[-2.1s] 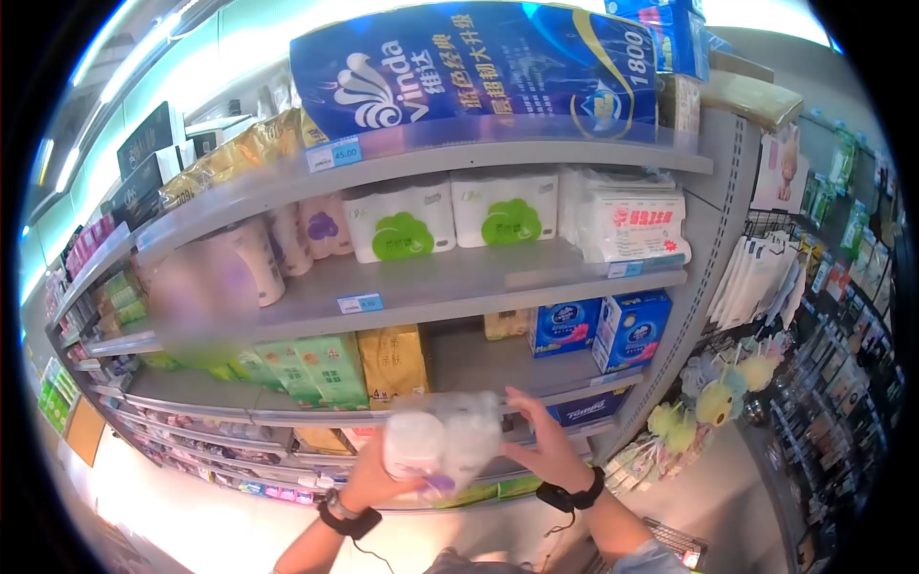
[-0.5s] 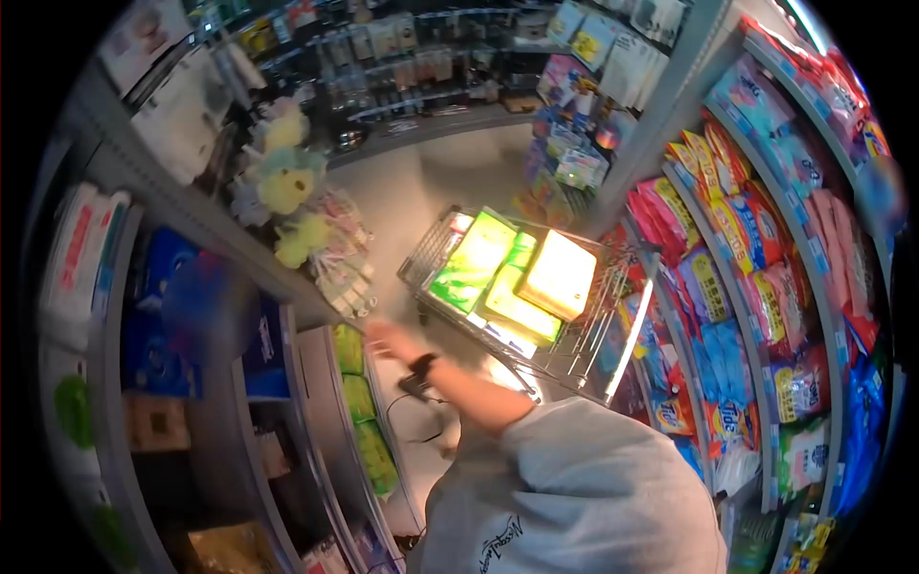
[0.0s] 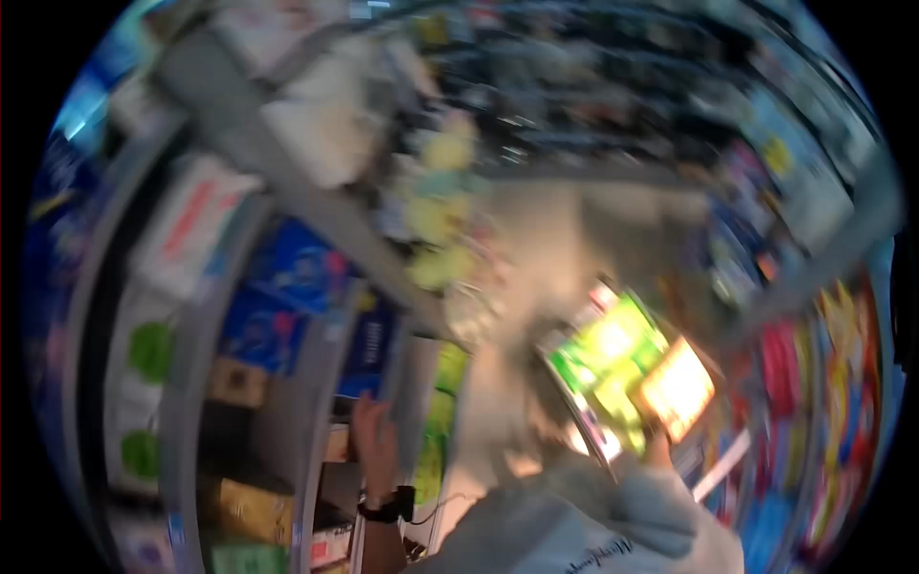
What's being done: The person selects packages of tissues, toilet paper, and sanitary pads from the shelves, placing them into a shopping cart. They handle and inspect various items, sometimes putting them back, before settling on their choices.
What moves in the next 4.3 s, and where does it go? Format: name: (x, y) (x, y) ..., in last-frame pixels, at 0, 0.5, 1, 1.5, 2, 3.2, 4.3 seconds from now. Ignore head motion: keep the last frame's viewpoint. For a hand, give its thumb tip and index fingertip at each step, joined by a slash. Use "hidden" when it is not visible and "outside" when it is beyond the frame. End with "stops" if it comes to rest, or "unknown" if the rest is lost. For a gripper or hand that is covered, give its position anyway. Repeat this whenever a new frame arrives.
orange tissue multipack: (676, 387) (668, 389) (653, 380) (427, 398) outside outside outside
left hand: (389, 421)/(384, 406) (382, 436)/(377, 419) (360, 476)/(359, 463) (338, 536)/(315, 511) outside outside outside
right hand: (669, 398)/(663, 399) (661, 372)/(659, 377) (664, 388)/(666, 385) (498, 404)/(481, 385) outside/(321, 566) (406, 554)/(394, 542) outside

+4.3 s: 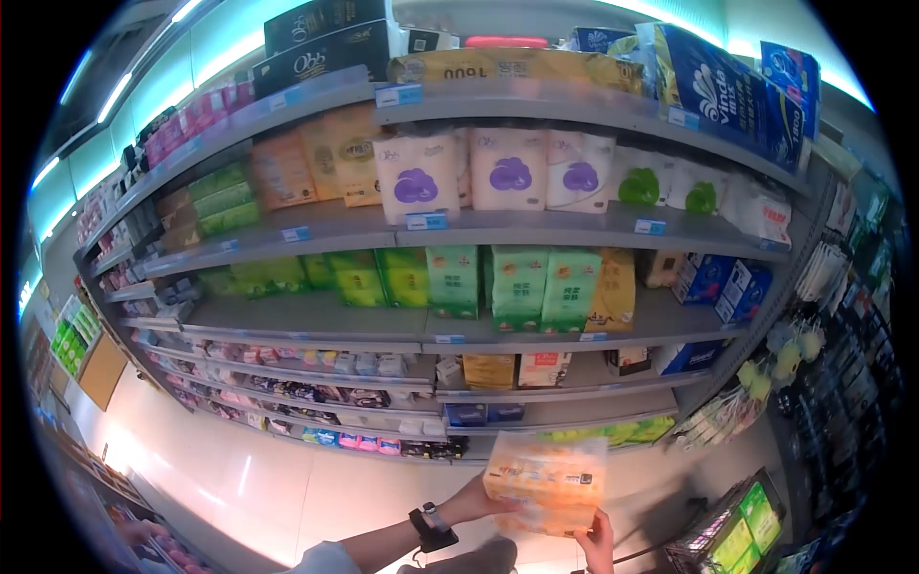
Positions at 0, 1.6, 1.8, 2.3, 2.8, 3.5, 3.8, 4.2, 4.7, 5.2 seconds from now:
orange tissue multipack: (546, 484) (244, 183) (243, 182) (352, 177) stops
metal shopping cart: (732, 531) (732, 531) (732, 531) (732, 531) (732, 531) (737, 547) (738, 544) (722, 542) (675, 557) outside
left hand: (520, 504)/(521, 465) (245, 211)/(236, 189) (237, 207)/(237, 190) (211, 224)/(219, 211) (373, 312)/(381, 311) (467, 322)/(472, 320) (530, 357)/(534, 359) (513, 370)/(518, 373) (459, 367)/(466, 368) (370, 388)/(376, 392)
right hand: (574, 531)/(588, 509) (273, 203)/(281, 181) (273, 208)/(283, 186) (352, 302)/(350, 289) outside outside/(702, 567) outside/(698, 573) outside outside outside

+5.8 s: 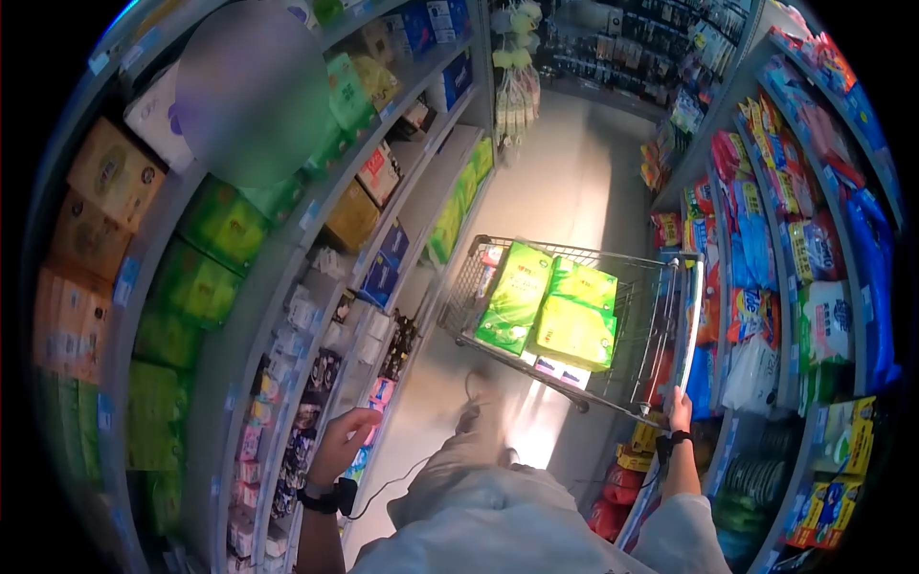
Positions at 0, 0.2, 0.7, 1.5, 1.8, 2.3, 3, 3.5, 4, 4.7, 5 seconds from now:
metal shopping cart: (572, 323) (557, 358) (521, 416) (478, 429) (473, 436) stops
tall green tissue pack: (514, 297) (514, 297) (458, 396) (420, 439) (308, 475) (180, 452) (207, 479) (182, 507) (193, 477) (167, 521) (171, 542)
left hand: (370, 421)/(375, 413) (382, 460)/(387, 454) (428, 420)/(419, 406) (410, 466)/(410, 450) (317, 528)/(298, 498) (195, 478)/(170, 456) (230, 521)/(216, 497) (209, 529)/(187, 515) (232, 513)/(214, 492) (199, 525)/(209, 518) (185, 541)/(180, 529)
right hand: (679, 381)/(671, 392) (671, 411)/(664, 419) (641, 462)/(636, 472) (592, 466)/(596, 469) (580, 460)/(586, 459) (596, 471)/(608, 465) (277, 518)/(264, 486) (212, 518)/(194, 490) (230, 501)/(212, 471) (168, 500)/(157, 497) (168, 518)/(154, 517)

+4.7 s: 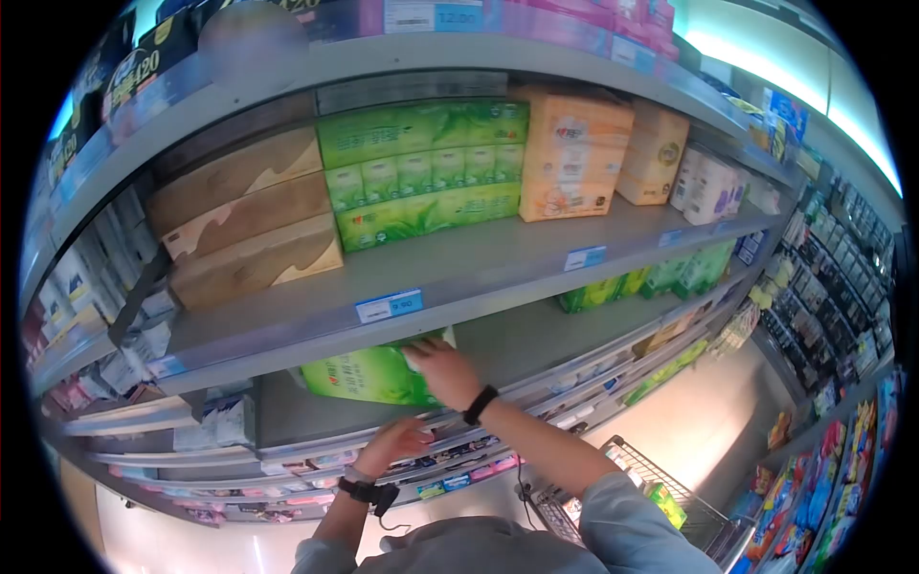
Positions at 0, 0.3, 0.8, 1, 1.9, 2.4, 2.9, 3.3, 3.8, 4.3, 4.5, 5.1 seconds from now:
tall green tissue pack: (373, 373) (297, 380) (308, 359) stops
lime green tissue pack: (638, 539) (638, 539) (638, 539) (638, 539) (635, 542) (608, 426) (493, 338) (482, 334) (491, 315) stops
left hand: (406, 417)/(423, 422) (328, 403)/(323, 385) (320, 362)/(329, 355) (379, 396)/(378, 383) (556, 463)/(553, 454) (552, 440)/(549, 443) (474, 332)/(468, 305) (445, 300)/(440, 277) (473, 309)/(480, 288) (562, 460)/(569, 458) (563, 489)/(566, 483) (554, 527)/(556, 518)
right hand: (426, 365)/(408, 348) (353, 369)/(335, 347) (522, 443)/(528, 412) (615, 499)/(620, 494) (650, 541)/(648, 548) (631, 447)/(626, 470) (531, 367)/(530, 357) (497, 343)/(515, 313) (593, 373)/(587, 360) (660, 534)/(654, 539) (657, 537)/(643, 542) (660, 517)/(652, 517)

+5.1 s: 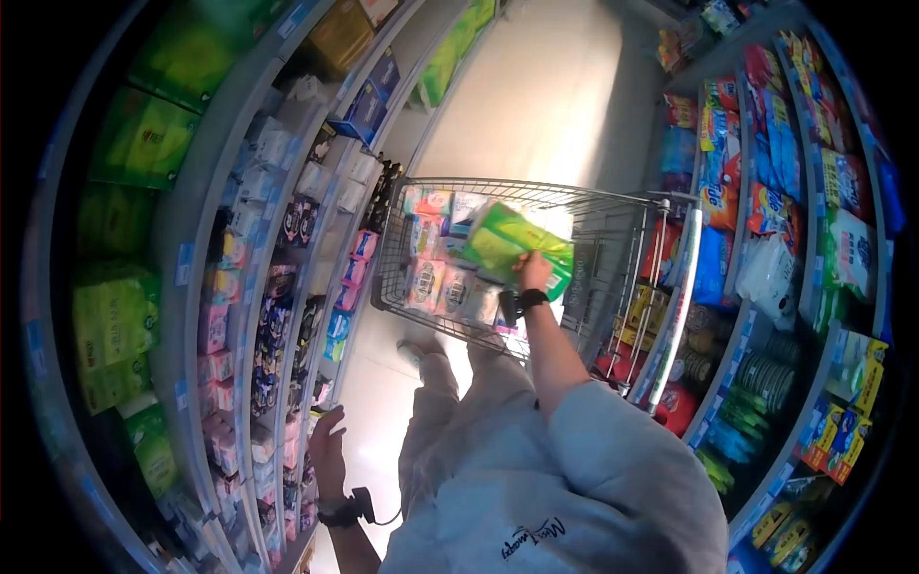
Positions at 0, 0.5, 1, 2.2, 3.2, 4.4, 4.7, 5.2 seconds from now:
metal shopping cart: (528, 277) (528, 277) (528, 277) (492, 275) (455, 421) (474, 298) (493, 267) (513, 232)
green and yellow tissue pack: (517, 248) (281, 316) (151, 425) (133, 381) stops
left hand: (339, 428)/(339, 409) (266, 388)/(276, 359) (153, 480)/(146, 465) (244, 541)/(253, 539) outside (256, 439)/(264, 454) (236, 402)/(248, 420) (236, 358)/(236, 378)
right hand: (532, 248)/(520, 255) (305, 357)/(315, 381) (181, 456)/(189, 461) (411, 303)/(422, 288) (431, 459)/(440, 449) (412, 346)/(438, 344) (430, 316)/(448, 314) (467, 283)/(465, 280)

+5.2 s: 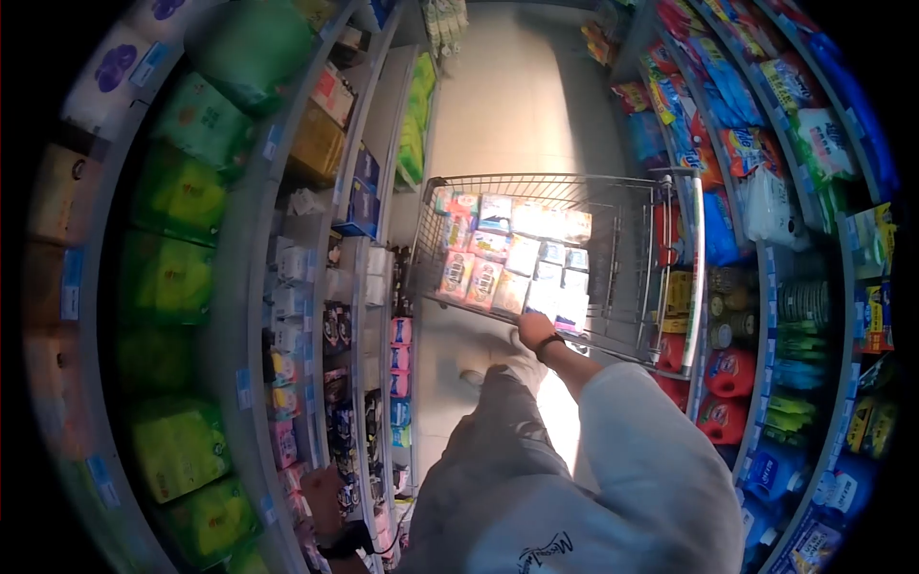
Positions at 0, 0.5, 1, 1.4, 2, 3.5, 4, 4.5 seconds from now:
metal shopping cart: (549, 261) (560, 228) (556, 194) stops
small blue-gray sanitary pad pack: (576, 260) (576, 260) (578, 223) (547, 192) (348, 327) hidden hidden hidden
small blue-gray sanitary pad pack: (551, 253) (551, 253) (551, 253) hidden hidden (592, 256) (542, 242) (409, 278)
left hand: (325, 463)/(331, 482) (323, 413)/(329, 433) (374, 377)/(373, 391) (378, 355)/(382, 377) (348, 324)/(338, 314) (375, 291)/(363, 281) (446, 211)/(440, 197) (380, 238)/(357, 227)
right hand: (522, 323)/(518, 321) (524, 295)/(528, 295) (561, 230)/(560, 215) (547, 201)/(555, 178) (370, 320)/(338, 303) (591, 199)/(589, 191) (538, 173)/(550, 157) (383, 235)/(373, 200)

